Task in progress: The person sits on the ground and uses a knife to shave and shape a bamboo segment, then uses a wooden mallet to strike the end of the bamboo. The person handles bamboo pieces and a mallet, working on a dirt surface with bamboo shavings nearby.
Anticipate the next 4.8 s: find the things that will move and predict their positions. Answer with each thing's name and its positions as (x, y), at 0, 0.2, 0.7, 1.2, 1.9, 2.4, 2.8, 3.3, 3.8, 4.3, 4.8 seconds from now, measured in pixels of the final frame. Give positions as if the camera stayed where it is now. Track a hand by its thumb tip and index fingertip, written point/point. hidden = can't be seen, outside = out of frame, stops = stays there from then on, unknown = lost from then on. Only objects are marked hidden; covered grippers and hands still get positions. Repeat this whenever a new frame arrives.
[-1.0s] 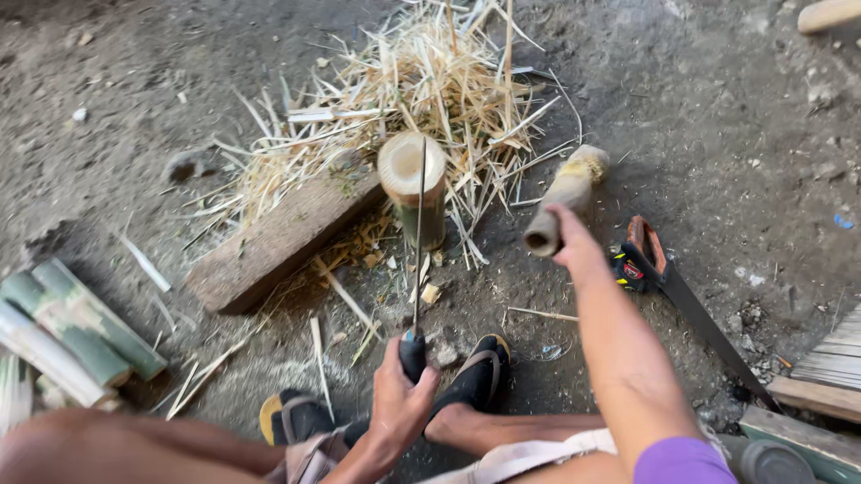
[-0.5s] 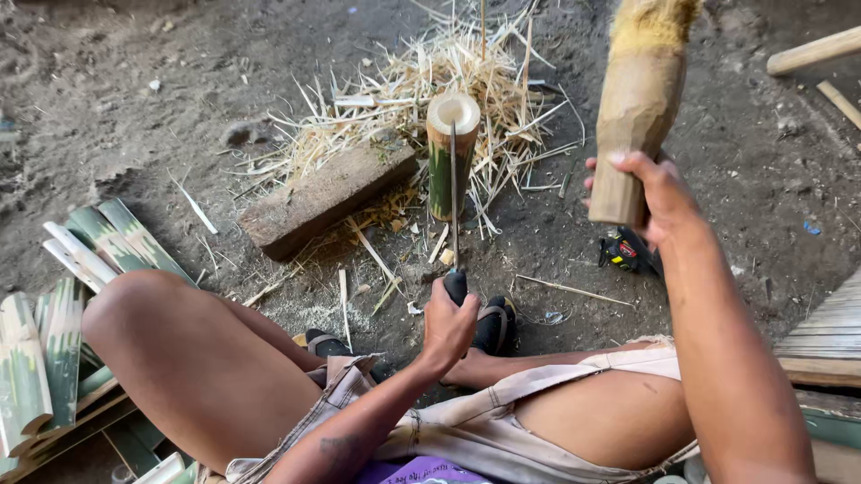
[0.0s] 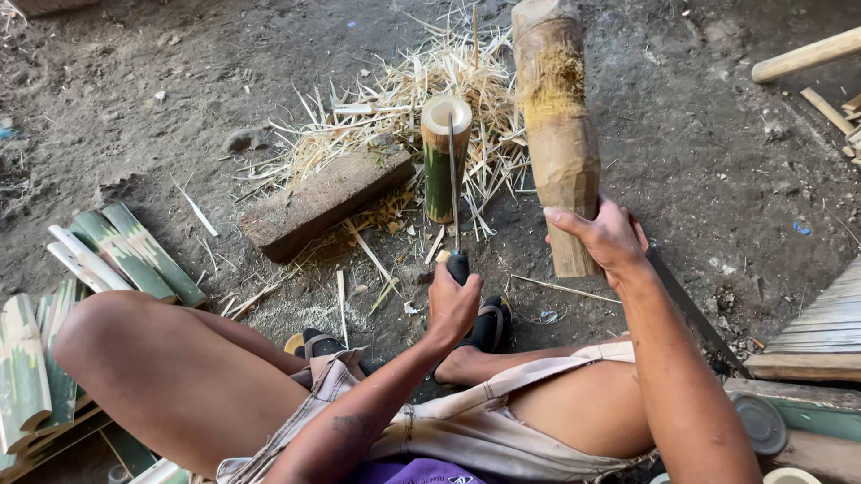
long knife with black handle: (455, 212) (455, 210) (453, 239) (426, 217) (408, 222) (412, 236) (403, 253) (416, 208) (407, 229) (387, 254) (403, 224)
wooden club mallet: (558, 134) (560, 120) (460, 135) outside (554, 15) (427, 111) (428, 178) outside (430, 154) (427, 182) (509, 26)
green bamboo segment: (444, 159) (444, 159) (444, 159) (449, 154) (453, 156) (445, 187) (472, 144) (463, 142) (473, 136) (474, 142) (478, 142)
left hand: (474, 276)/(457, 274) (475, 275)/(458, 273) (467, 289)/(454, 288) (420, 276)/(413, 282) (391, 271)/(386, 275) (398, 272)/(392, 275) (396, 278)/(390, 279) (396, 253)/(390, 263) (390, 263)/(382, 267) (387, 268)/(381, 272) (391, 250)/(386, 249)
right hand: (553, 215)/(559, 201) (547, 210)/(562, 177) (496, 216)/(532, 142) (576, 69)/outside (507, 101)/(581, 27) (461, 202)/(498, 137) (469, 243)/(486, 182) (534, 64)/outside (458, 225)/(489, 172) (457, 231)/(480, 180) (498, 97)/(522, 42)

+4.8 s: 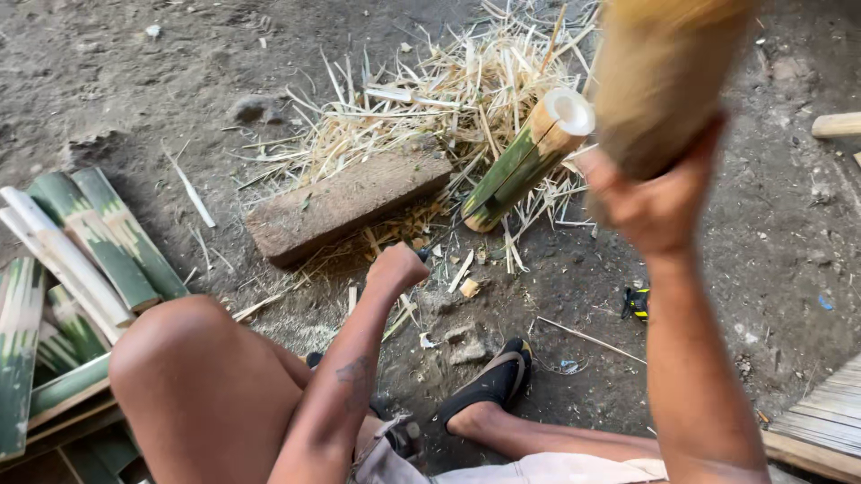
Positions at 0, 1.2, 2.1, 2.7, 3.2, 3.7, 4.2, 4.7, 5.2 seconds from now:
long knife with black handle: (430, 242) (418, 248) (381, 203) (402, 220) (456, 253) (474, 219) (420, 178) (470, 269) (471, 269)
wooden club mallet: (662, 81) (501, 200) (464, 248) (625, 331) (612, 339) stops
green bamboo segment: (527, 159) (547, 149) (549, 218) (553, 271) (554, 271) (549, 221) (497, 204) stops
left hand: (414, 271)/(406, 265) (408, 265)/(397, 259) (408, 209)/(399, 198) (369, 256)/(355, 258) (418, 287)/(405, 284) (428, 268)/(420, 264) (389, 256)/(375, 255) (430, 360)/(414, 349) (432, 359)/(411, 347)
right hand: (604, 152)/(668, 102) (497, 285)/(544, 248) (444, 294)/(459, 276) (583, 310)/(592, 347) (605, 278)/(653, 299) (602, 233)/(627, 223) (521, 212)/(523, 188) (520, 210)/(533, 175) (522, 207)/(533, 182)

